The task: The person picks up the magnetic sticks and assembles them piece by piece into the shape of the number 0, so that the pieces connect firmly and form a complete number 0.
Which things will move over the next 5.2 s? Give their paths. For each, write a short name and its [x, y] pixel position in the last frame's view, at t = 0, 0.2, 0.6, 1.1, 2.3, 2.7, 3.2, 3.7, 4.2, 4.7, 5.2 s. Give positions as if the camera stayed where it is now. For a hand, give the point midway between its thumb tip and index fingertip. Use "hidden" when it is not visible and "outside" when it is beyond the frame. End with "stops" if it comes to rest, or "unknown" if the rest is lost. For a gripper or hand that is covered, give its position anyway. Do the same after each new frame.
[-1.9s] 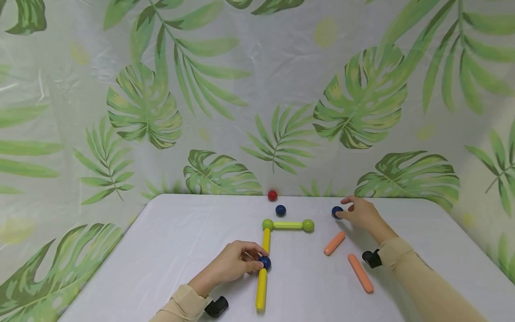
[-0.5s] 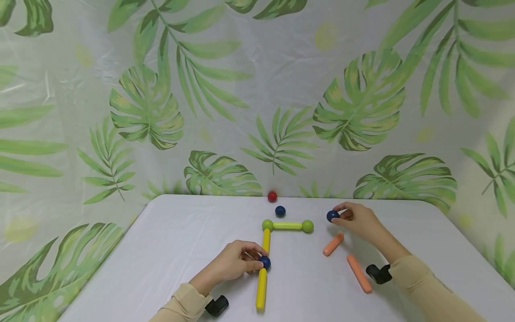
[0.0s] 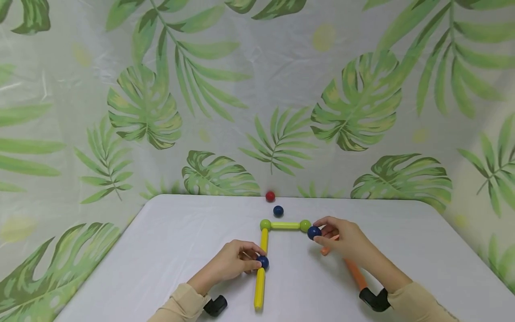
dark blue magnetic ball: [314, 233] [305, 247] [292, 268] [276, 298] [260, 317] stops
left hand: [267, 260] [267, 260] [267, 259] [268, 259] [268, 259] [267, 259] [267, 259] [268, 260] [268, 272] [264, 305] [265, 314]
right hand: [316, 232] [306, 246] [293, 268] [280, 298] [266, 319] [264, 319] [264, 319] [275, 314] [295, 313] outside outside

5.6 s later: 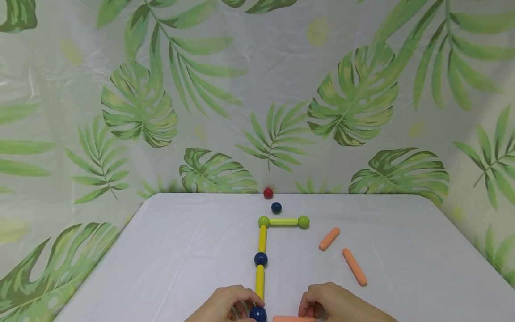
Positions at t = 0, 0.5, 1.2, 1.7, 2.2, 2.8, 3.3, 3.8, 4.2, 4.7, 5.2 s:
dark blue magnetic ball: [276, 207] [276, 207] [276, 207] [276, 207] [276, 207] [276, 207] [276, 207] [276, 207] [276, 209] [281, 206] [297, 223]
right hand: [307, 321] [302, 317] [299, 316] [299, 305] [295, 246] [287, 208] [282, 203] [278, 204] [277, 208] [281, 206] [296, 224]

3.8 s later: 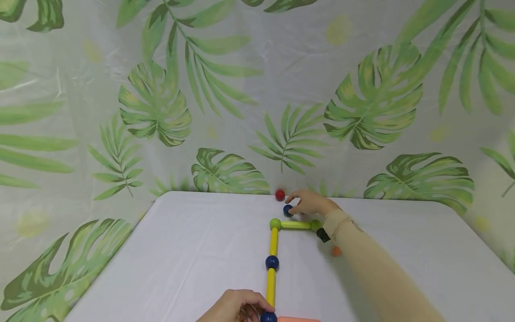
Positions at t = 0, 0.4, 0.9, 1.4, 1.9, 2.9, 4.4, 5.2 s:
dark blue magnetic ball: [288, 210] [288, 212] [294, 209] [311, 227] [326, 256] [338, 316] outside outside
left hand: [272, 316] [273, 317] [272, 316] [272, 316] [273, 316] [274, 315] [276, 316] [302, 311]
right hand: [290, 207] [288, 211] [294, 209] [309, 228] [324, 256] [339, 314] [351, 297] [377, 262]

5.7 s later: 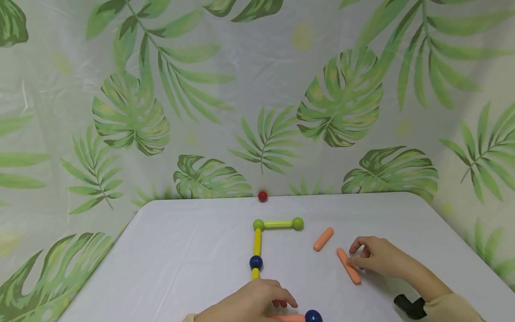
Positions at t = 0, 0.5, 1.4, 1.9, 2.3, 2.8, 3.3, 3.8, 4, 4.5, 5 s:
long salmon magnetic stick: [348, 266] [348, 265] [346, 266] [335, 271] [325, 279] [318, 283] [315, 285] [313, 286] stops
right hand: [350, 256] [350, 262] [348, 263] [338, 269] [328, 276] [321, 280] [317, 282] [315, 282] stops

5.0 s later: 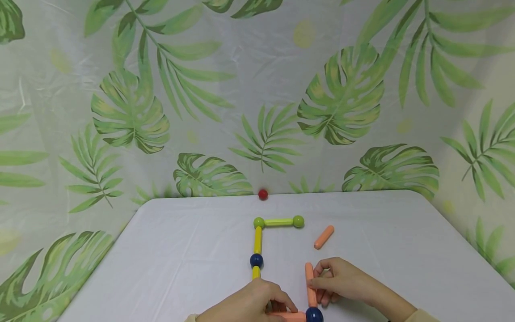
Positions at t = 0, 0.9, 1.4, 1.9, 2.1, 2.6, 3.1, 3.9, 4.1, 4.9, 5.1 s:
red magnetic ball: [263, 194] [263, 194] [263, 194] [263, 194] [263, 194] [263, 194] [262, 194] [265, 199] [265, 199] [284, 207] [291, 214]
left hand: [297, 315] [297, 315] [311, 310] [319, 314] stops
right hand: [313, 281] [314, 281] [318, 248] [293, 205] [282, 199] [267, 194] [263, 195] [266, 200] [267, 200] [284, 207] [291, 214]

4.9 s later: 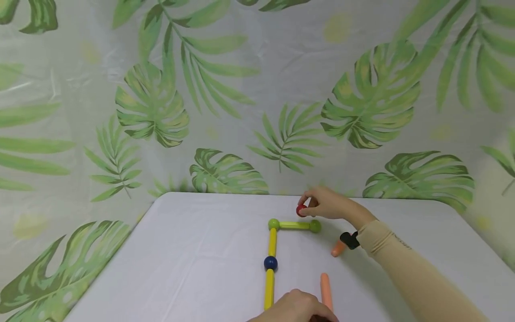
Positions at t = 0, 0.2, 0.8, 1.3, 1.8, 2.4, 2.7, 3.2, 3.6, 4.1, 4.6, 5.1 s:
red magnetic ball: [302, 210] [310, 218] [324, 246] [325, 258] [325, 264] [323, 267] stops
short salmon magnetic stick: [340, 248] [340, 248] [340, 248] [340, 248] [340, 248] [340, 248] [340, 248] [340, 248] [340, 248] [340, 248] [341, 239] [349, 240]
left hand: outside outside outside outside outside outside outside [322, 297] [293, 244] [277, 217] [279, 216] [282, 220]
right hand: [302, 210] [310, 218] [324, 246] [325, 256] [326, 261] [324, 264] [323, 265] [323, 265] [332, 253] [343, 239] [348, 244] [349, 245]

